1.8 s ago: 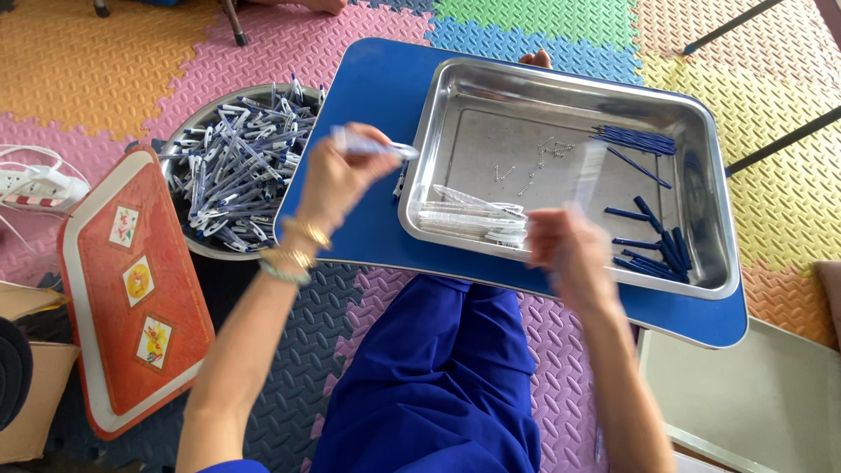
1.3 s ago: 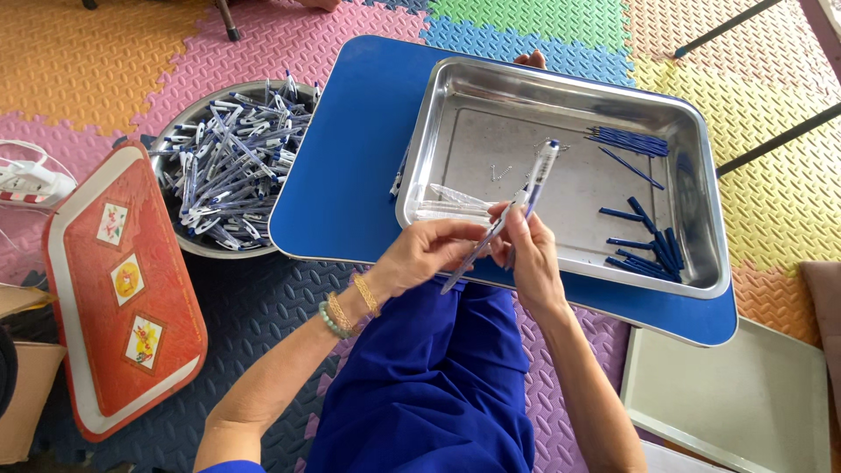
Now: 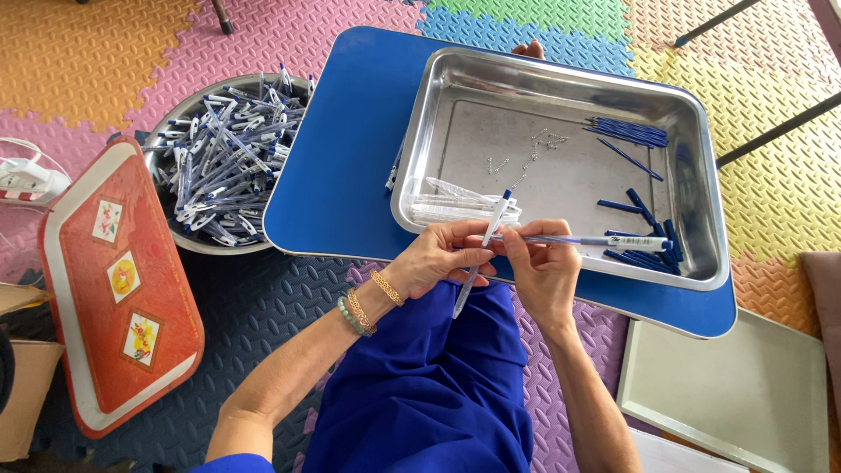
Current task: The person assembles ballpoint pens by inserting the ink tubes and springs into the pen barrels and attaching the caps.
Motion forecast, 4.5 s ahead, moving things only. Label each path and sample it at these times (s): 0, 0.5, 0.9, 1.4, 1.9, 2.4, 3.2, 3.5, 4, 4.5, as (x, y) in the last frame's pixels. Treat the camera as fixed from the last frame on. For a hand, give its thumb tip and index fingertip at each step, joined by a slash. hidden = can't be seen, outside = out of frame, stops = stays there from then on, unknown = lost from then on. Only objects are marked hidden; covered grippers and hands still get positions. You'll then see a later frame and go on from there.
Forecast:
blue and white ballpoint pen: (585, 242) (617, 248) (574, 166) (650, 181) (593, 178) (654, 162) (668, 147) (677, 153) (586, 321) (627, 341)
clear pen with white clip: (481, 255) (477, 254) (486, 275) (483, 271) (526, 179) (489, 109) (517, 159) (502, 171) (471, 218) (471, 218)
thin blue ink refill: hidden hidden hidden hidden hidden (590, 172) (615, 164) (628, 168) stops
left hand: (493, 257)/(502, 225) (486, 255)/(496, 223) (495, 281)/(520, 233) (494, 269)/(520, 222) (536, 190)/(524, 196) (500, 152)/(480, 117) (519, 172)/(520, 170) (508, 185)/(512, 168) (471, 202)/(475, 169) (364, 235)/(380, 214)
right hand: (497, 230)/(511, 231) (563, 213)/(530, 226) (539, 195)/(526, 217) (646, 201)/(644, 215) (555, 183)/(528, 202) (608, 179)/(601, 186) (635, 164)/(628, 162) (664, 163)/(674, 148) (577, 300)/(567, 292) (614, 311)/(591, 290)

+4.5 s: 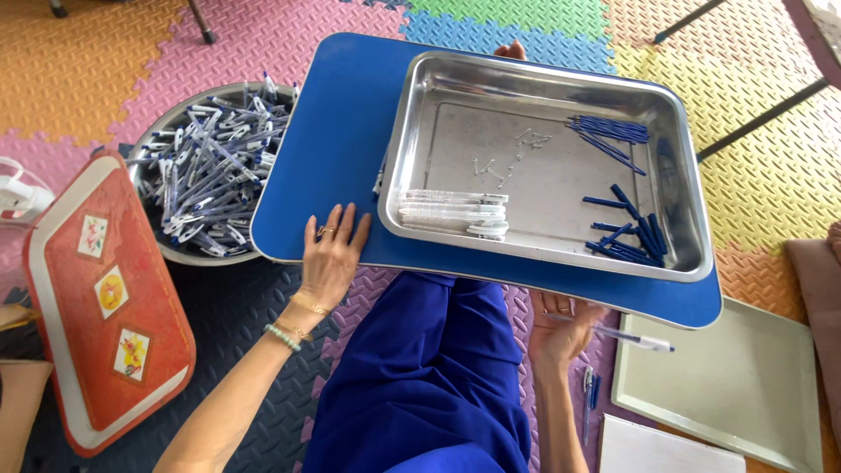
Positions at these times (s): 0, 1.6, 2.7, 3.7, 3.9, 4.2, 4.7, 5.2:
blue and white ballpoint pen: (618, 335) (654, 368) (784, 388) (753, 360) (756, 291) (615, 217) (654, 271) (559, 260)
clear pen with white clip: hidden hidden hidden (363, 234) (369, 231) (364, 224) (351, 230) (443, 248)
blue lap table: (490, 180) (489, 203) (496, 213) stops
left hand: (354, 239)/(370, 218) (351, 270)/(374, 250) (388, 214)/(397, 193) (340, 224)/(371, 214) (362, 228)/(371, 220) (363, 229)/(367, 227) (371, 227)/(376, 213) (445, 258)/(454, 242)
right hand: (604, 306)/(581, 286) (629, 345)/(624, 356) (778, 362)/(762, 348) (767, 321)/(736, 313) (675, 264)/(662, 258) (596, 237)/(591, 241) (586, 253)/(550, 258) (499, 271)/(479, 268)

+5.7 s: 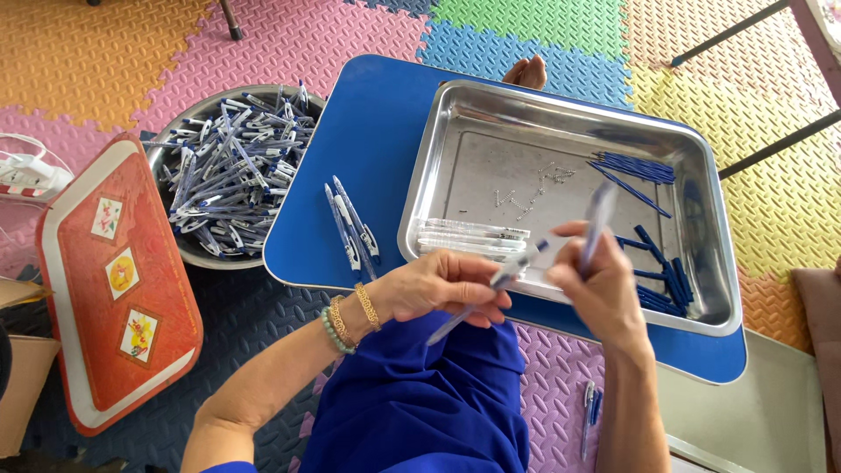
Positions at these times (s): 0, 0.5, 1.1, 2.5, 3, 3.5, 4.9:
blue and white ballpoint pen: (594, 234) (612, 270) (613, 263) (603, 273) (599, 274) (585, 306) (621, 183)
clear pen with white clip: (488, 293) (496, 269) (496, 270) (497, 262) (495, 267) (498, 260) (531, 179)
left hand: (490, 299)/(514, 282) (502, 273)/(517, 246) (507, 274)/(519, 243) (505, 261)/(522, 243) (507, 265)/(521, 240) (512, 255)/(522, 236) (550, 190)/(556, 197)
right hand: (552, 268)/(554, 238) (544, 260)/(551, 256) (526, 250)/(538, 250) (525, 248)/(534, 245) (516, 249)/(527, 248) (523, 246)/(526, 254) (605, 201)/(577, 201)

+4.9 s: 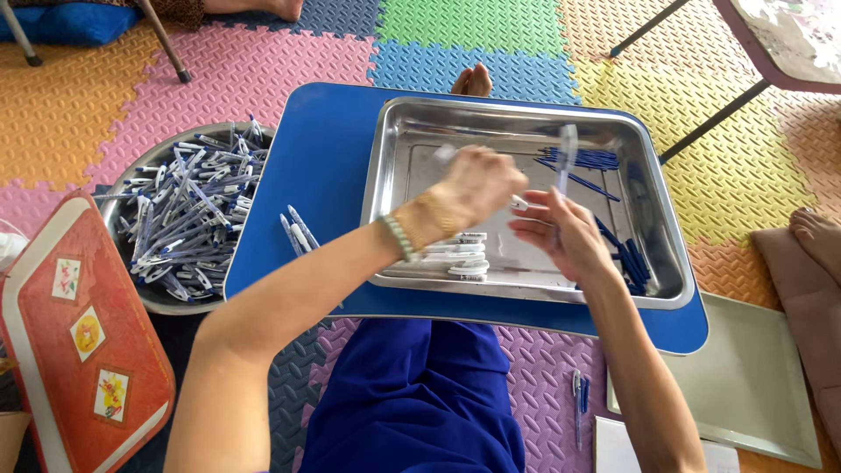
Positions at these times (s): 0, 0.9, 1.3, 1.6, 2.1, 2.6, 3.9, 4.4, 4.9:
blue and white ballpoint pen: (564, 171) (595, 163) (615, 159) (634, 150) (494, 181) (559, 141) (634, 188) (603, 242) (543, 266)
clear pen with white clip: (481, 179) (455, 142) (500, 189) (480, 187) (437, 235) (436, 232) (436, 232) (436, 232) hidden
clear pen with white clip: (306, 233) (306, 233) (306, 233) (306, 233) (306, 233) (306, 233) (311, 247) (342, 263) (408, 277)
thin blue ink refill: hidden (550, 191) (567, 189) (570, 179) stops
left hand: (500, 186)/(507, 192) (465, 151)/(464, 156) (510, 200)/(510, 196) (497, 204)/(499, 187) (451, 232)/(454, 229) (460, 192)/(471, 169) (309, 255)/(314, 243) (381, 258)/(389, 233) (447, 277)/(465, 245)
right hand: (552, 190)/(527, 194) (582, 186)/(581, 187) (598, 182)/(595, 184) (625, 164)/(621, 168) (497, 196)/(491, 212) (549, 156)/(541, 173) (630, 192)/(594, 215) (550, 233)/(546, 236) (469, 259)/(480, 254)

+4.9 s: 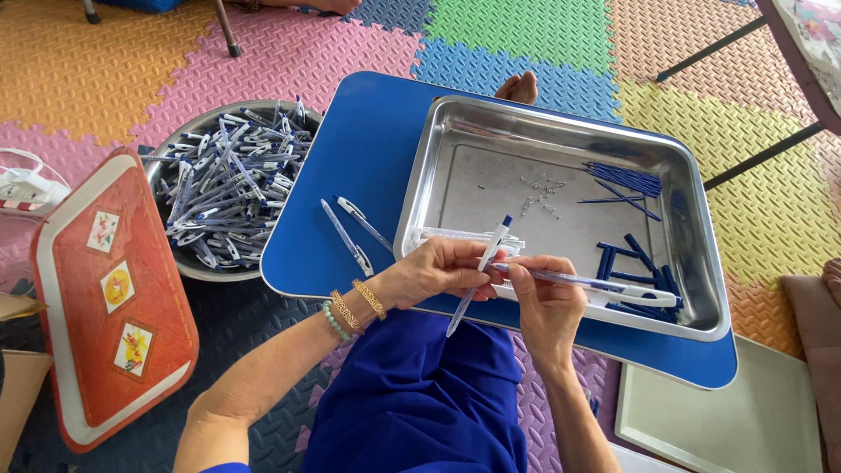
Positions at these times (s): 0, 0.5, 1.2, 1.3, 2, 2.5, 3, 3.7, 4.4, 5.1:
blue and white ballpoint pen: (587, 282) (593, 284) (626, 246) (631, 237) (719, 229) (647, 219) (654, 189) (671, 186) (541, 186) (599, 210)
clear pen with white clip: (480, 276) (483, 283) (491, 280) (490, 280) (488, 278) (504, 251) (517, 175) (521, 199) (465, 227) (462, 213)
thin blue ink refill: hidden hidden hidden hidden (573, 239) (588, 231) (596, 204) (599, 200) (589, 180) (589, 180)
dark blue pen plunger: (507, 222) (513, 226) (551, 240) (552, 244) (646, 249) hidden hidden hidden hidden hidden
left hand: (488, 281)/(508, 252) (493, 287)/(512, 254) (501, 277)/(526, 257) (503, 277)/(529, 256) (502, 280)/(530, 259) (526, 254)/(545, 240) (524, 180)/(526, 179) (532, 210)/(540, 202) (497, 247)/(491, 228) (351, 232)/(359, 211)
right hand: (512, 266)/(522, 263) (508, 269)/(521, 266) (571, 234)/(551, 223) (558, 235)/(537, 234) (674, 230)/(660, 242) (608, 224)/(584, 220) (623, 193)/(612, 195) (640, 188)/(630, 198) (533, 210)/(529, 201) (575, 221)/(563, 219)

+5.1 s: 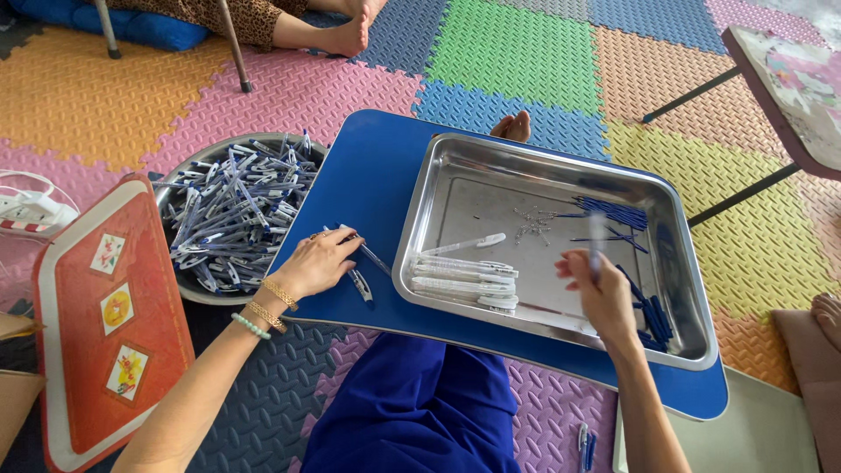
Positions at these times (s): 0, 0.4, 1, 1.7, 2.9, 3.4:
blue and white ballpoint pen: (595, 246) (469, 235) (470, 243) (493, 237) (584, 240) (495, 311)
blue and white ballpoint pen: (365, 252) (369, 252) (366, 255) (323, 363) (346, 384) (390, 320)
left hand: (354, 262)/(362, 241) (367, 261)/(370, 249) (371, 263)/(368, 257) (389, 256)/(385, 254) (312, 451)/(356, 396) (395, 293)/(410, 309)
right hand: (572, 256)/(561, 254) (476, 242)/(470, 232) (475, 254)/(473, 246) (494, 247)/(492, 241) (549, 253)/(532, 257) (481, 325)/(465, 314)

